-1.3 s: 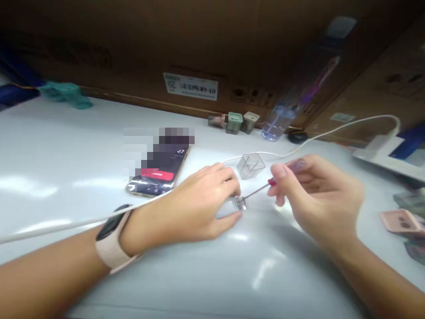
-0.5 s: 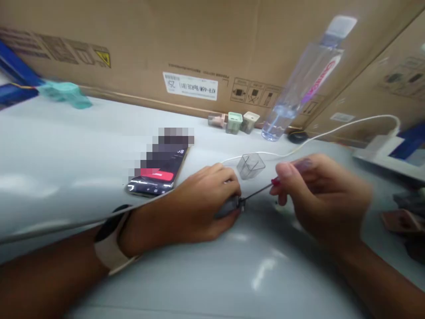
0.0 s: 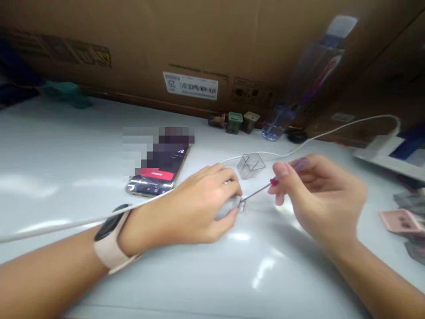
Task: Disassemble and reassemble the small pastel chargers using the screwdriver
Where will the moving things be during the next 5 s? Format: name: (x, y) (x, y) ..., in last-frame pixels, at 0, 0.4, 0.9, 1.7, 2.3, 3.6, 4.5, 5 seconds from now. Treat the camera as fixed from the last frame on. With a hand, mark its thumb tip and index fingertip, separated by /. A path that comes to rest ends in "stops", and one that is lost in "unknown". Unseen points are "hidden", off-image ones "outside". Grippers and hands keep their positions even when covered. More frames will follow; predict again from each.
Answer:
purple-handled screwdriver with red collar: (275, 181) (273, 182) (276, 182) (296, 181) hidden (272, 177) stops
right hand: (271, 163)/(282, 181) (268, 165)/(279, 181) (274, 166)/(283, 180) (291, 161)/(304, 184) unknown

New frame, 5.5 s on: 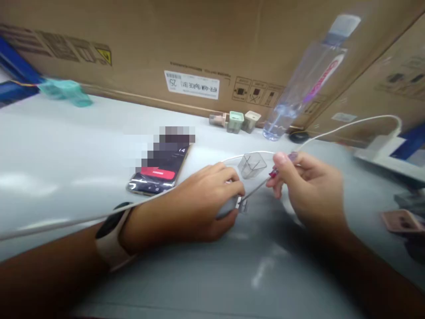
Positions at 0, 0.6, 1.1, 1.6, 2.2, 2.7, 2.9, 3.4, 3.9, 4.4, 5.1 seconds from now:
purple-handled screwdriver with red collar: (273, 175) (273, 176) (275, 177) (275, 185) (283, 201) (273, 191) (276, 197) (281, 201) (278, 194) (270, 190) (273, 193)
right hand: (269, 153)/(277, 176) (270, 152)/(278, 175) (273, 155)/(281, 178) (271, 169)/(279, 185) (262, 190)/(272, 204) (266, 194)/(260, 196) (254, 196)/(274, 207) (256, 194)/(269, 194) (257, 198)/(271, 193) (274, 190)/(271, 187) (273, 198)/(270, 194)

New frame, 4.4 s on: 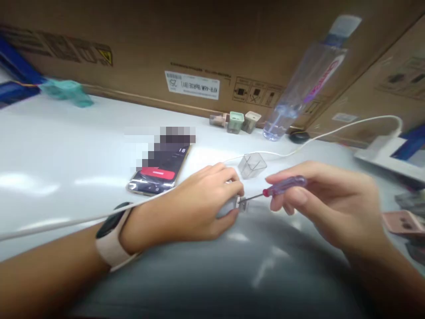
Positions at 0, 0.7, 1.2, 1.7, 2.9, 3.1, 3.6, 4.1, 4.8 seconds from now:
purple-handled screwdriver with red collar: (270, 191) (273, 193) (277, 196) (270, 202) (274, 189) (275, 189) (275, 191) (276, 199) (276, 197)
right hand: (274, 191)/(271, 188) (273, 199)/(271, 194) (262, 194)/(290, 203) (262, 203)/(272, 204) (276, 184)/(275, 188) (276, 185)/(275, 190) (273, 187)/(272, 191) (262, 196)/(282, 204) (272, 183)/(291, 205)

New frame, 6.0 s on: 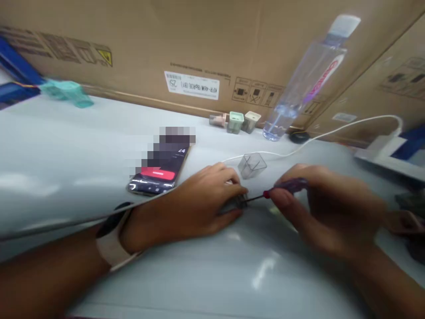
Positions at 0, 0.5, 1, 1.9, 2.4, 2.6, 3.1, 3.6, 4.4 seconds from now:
right hand: (267, 192)/(279, 202) (265, 194)/(268, 199) (265, 191)/(271, 200) (257, 191)/(276, 202) (264, 192)/(265, 186) (261, 191)/(267, 191) (259, 195)/(267, 196) (263, 194)/(266, 195) (264, 206)/(263, 205)

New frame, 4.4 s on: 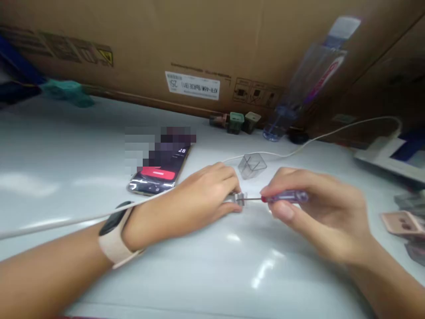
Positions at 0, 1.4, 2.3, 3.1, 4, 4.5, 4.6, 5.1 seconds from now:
purple-handled screwdriver with red collar: (269, 198) (272, 194) (273, 186) (272, 186) (267, 193) (268, 192) (268, 190) (276, 186)
right hand: (264, 206)/(264, 205) (261, 190)/(283, 205) (282, 186)/(277, 181) (270, 184)/(272, 183) (263, 191)/(276, 203) (262, 190)/(278, 203) (266, 186)/(279, 197) (277, 177)/(283, 189)

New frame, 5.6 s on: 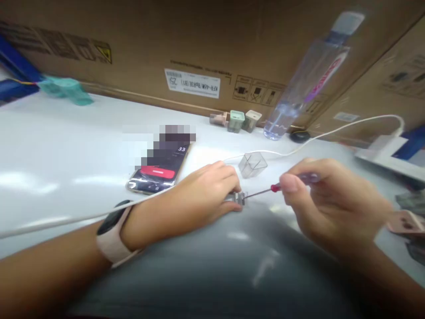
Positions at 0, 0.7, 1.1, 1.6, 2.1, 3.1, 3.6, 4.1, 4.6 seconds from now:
right hand: (277, 178)/(282, 190) (278, 179)/(283, 193) (274, 191)/(271, 193) (266, 188)/(277, 198) (271, 177)/(284, 198) (267, 191)/(279, 197) (268, 185)/(274, 185) (275, 192)/(271, 191) (266, 189)/(273, 196)

